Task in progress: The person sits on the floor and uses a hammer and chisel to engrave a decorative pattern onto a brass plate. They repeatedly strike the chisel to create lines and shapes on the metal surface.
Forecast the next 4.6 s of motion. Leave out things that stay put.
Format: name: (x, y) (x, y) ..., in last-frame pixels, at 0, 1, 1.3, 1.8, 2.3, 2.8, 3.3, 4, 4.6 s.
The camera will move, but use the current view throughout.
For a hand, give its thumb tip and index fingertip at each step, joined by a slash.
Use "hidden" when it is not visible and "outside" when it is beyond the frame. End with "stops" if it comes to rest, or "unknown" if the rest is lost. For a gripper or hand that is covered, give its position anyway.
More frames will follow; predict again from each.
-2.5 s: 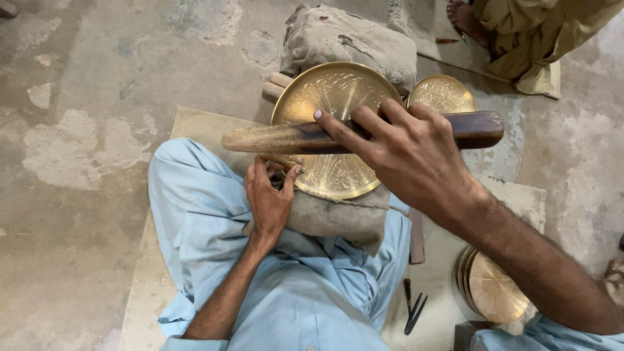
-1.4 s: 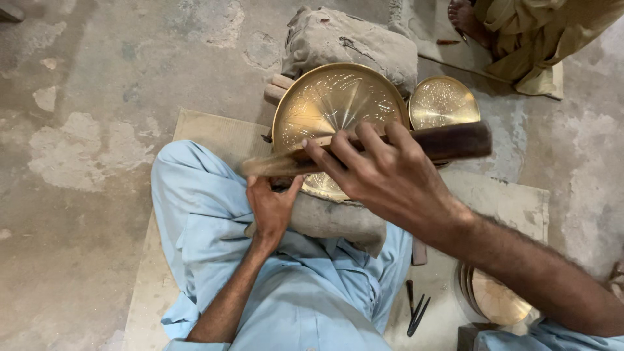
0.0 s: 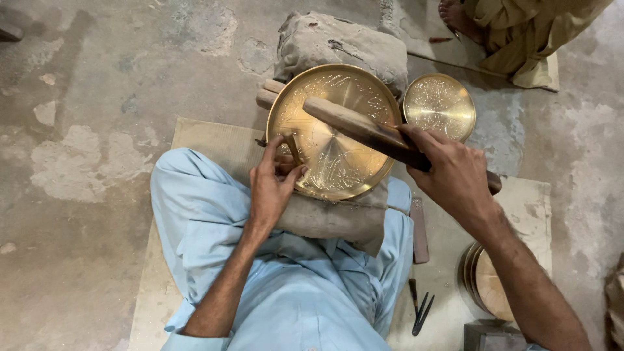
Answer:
long wooden mallet stick: (400, 144) (374, 114) (392, 132) (390, 133) (385, 136) (382, 130) (372, 127) (390, 158) (409, 220)
small metal chisel: (294, 152) (298, 148) (297, 149) (296, 154) (292, 157) (292, 157) (297, 159) (349, 173) (350, 186)
left hand: (304, 167)/(286, 135) (305, 166)/(289, 138) (307, 167)/(292, 141) (309, 168)/(290, 148) (310, 172)/(289, 150) (309, 172)/(288, 153) (312, 175)/(290, 152) (320, 183)/(351, 162) (328, 174)/(351, 176)
right hand: (407, 162)/(403, 128) (394, 133)/(373, 100) (394, 135)/(369, 104) (390, 135)/(365, 103) (381, 139)/(355, 108) (380, 134)/(355, 108) (383, 140)/(359, 111) (403, 198)/(415, 157) (403, 238)/(430, 213)

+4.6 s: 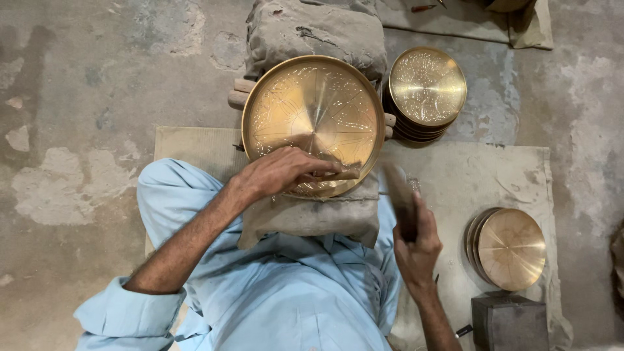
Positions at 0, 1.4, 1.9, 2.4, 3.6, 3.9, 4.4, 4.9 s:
long wooden mallet stick: (403, 203) (382, 130) (388, 126) (394, 155) (382, 152) (372, 139) (336, 115) (343, 108)
small metal chisel: (337, 175) (284, 146) (291, 149) (317, 153) (274, 156) (272, 164) (271, 168) (279, 160)
left hand: (314, 167)/(337, 166) (298, 165)/(279, 138) (302, 167)/(287, 139) (309, 172)/(314, 135) (289, 169)/(265, 149) (290, 168)/(264, 152) (290, 169)/(269, 161) (297, 170)/(275, 151)
right hand: (398, 222)/(423, 193) (398, 149)/(380, 106) (391, 129)/(360, 98) (412, 169)/(398, 126) (394, 178)/(383, 135) (381, 152)/(358, 120) (354, 126)/(325, 100) (362, 114)/(329, 93)

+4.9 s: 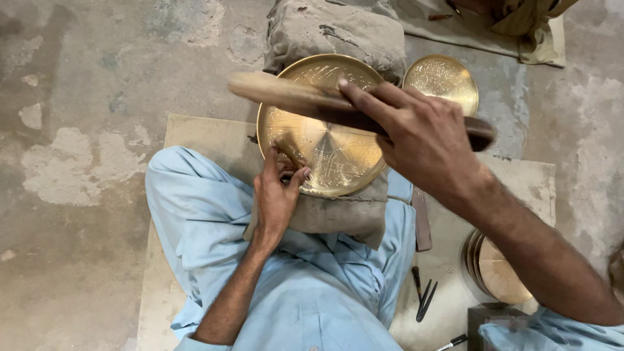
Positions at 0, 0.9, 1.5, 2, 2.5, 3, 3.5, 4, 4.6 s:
long wooden mallet stick: (363, 110) (391, 116) (345, 120) (345, 125) (380, 152) (397, 186) (408, 181) (406, 188) (428, 204)
small metal chisel: (291, 157) (292, 155) (287, 166) (288, 169) (313, 150) (341, 158) (343, 159) (347, 166) (349, 175)
left hand: (307, 169)/(287, 148) (310, 170)/(289, 148) (310, 178)/(283, 160) (311, 177)/(286, 164) (320, 170)/(312, 134) (329, 176)/(345, 145) (330, 177)/(345, 145) (325, 181)/(349, 156) (328, 174)/(350, 165)
right hand: (381, 118)/(350, 94) (379, 123)/(347, 98) (363, 128)/(324, 101) (363, 135)/(330, 108) (401, 183)/(412, 147) (405, 222)/(418, 189) (424, 215)/(434, 172) (421, 223)/(432, 182) (407, 237)/(427, 202)

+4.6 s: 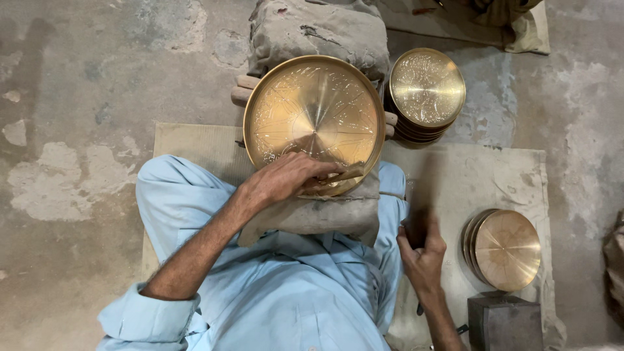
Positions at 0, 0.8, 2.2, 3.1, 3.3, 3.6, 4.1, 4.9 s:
long wooden mallet stick: (422, 200) (395, 134) (431, 147) (395, 134) (406, 139) (397, 120) (403, 133) (408, 172)
small metal chisel: (341, 175) (287, 152) (307, 145) (316, 145) (314, 143) (318, 143) (324, 146) (339, 155)
left hand: (320, 175)/(342, 165) (299, 170)/(280, 142) (313, 166)/(303, 129) (319, 166)/(313, 132) (319, 165)/(312, 133) (318, 165)/(314, 134) (318, 167)/(322, 133) (323, 176)/(339, 144)
right hand: (403, 234)/(421, 198) (398, 144)/(374, 112) (367, 175)/(384, 165) (407, 166)/(405, 116) (413, 155)/(399, 113) (416, 156)/(408, 106) (417, 172)/(416, 120) (418, 201)/(420, 157)

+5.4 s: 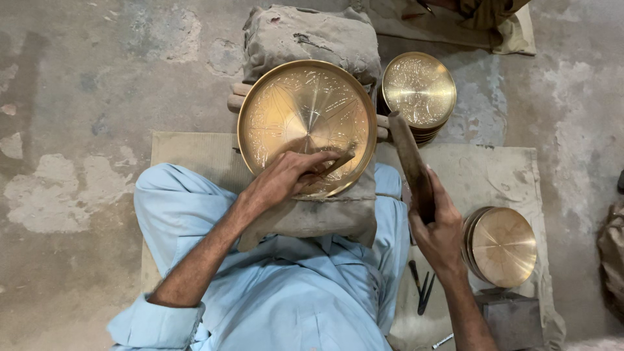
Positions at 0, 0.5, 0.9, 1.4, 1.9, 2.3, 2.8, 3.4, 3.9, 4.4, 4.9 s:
long wooden mallet stick: (412, 168) (418, 181) (397, 200) (403, 188) (393, 155) (395, 132) (387, 120) (415, 161) (413, 175) (412, 174) (403, 186)
small metal chisel: (335, 165) (340, 170) (339, 176) (318, 148) (317, 150) (311, 149) (305, 147) (320, 150) (327, 154) (327, 156) (340, 165)
left hand: (320, 184)/(339, 153) (311, 187)/(339, 157) (320, 175)/(344, 167) (315, 170)/(314, 136) (314, 169)/(316, 139) (314, 170)/(308, 138) (313, 167)/(302, 137) (317, 171)/(316, 138) (319, 174)/(326, 141) (318, 173)/(326, 144) (323, 183)/(342, 156)
right hand: (413, 206)/(428, 165) (407, 221)/(420, 180) (402, 228)/(420, 196) (405, 233)/(421, 191) (405, 194)/(414, 152) (415, 174)/(412, 121) (408, 153)/(396, 109) (423, 171)/(405, 130) (423, 194)/(409, 148) (420, 195)/(419, 150) (420, 217)/(428, 178)

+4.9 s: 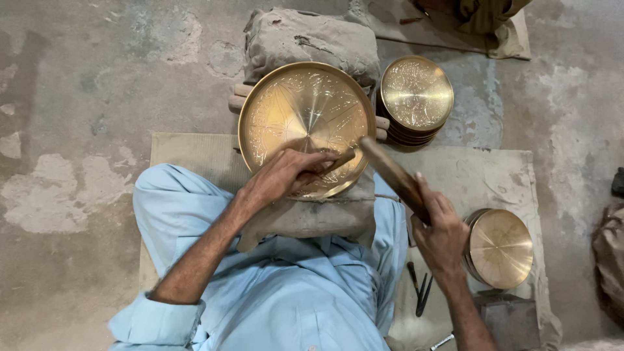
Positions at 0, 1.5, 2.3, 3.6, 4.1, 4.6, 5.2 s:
long wooden mallet stick: (400, 183) (406, 151) (368, 109) (377, 118) (396, 122) (399, 138) (411, 213)
small metal chisel: (337, 163) (325, 157) (282, 155) (278, 159) (288, 153) (313, 147) (341, 178)
left hand: (320, 181)/(339, 154) (312, 174)/(324, 143) (299, 170)/(276, 149) (300, 167)/(273, 150) (304, 167)/(286, 146) (314, 169)/(315, 136) (326, 183)/(346, 170)
right hand: (416, 214)/(424, 175) (411, 182)/(418, 142) (375, 128)/(348, 90) (361, 123)/(324, 102) (382, 127)/(352, 99) (413, 184)/(424, 153) (389, 243)/(403, 226)

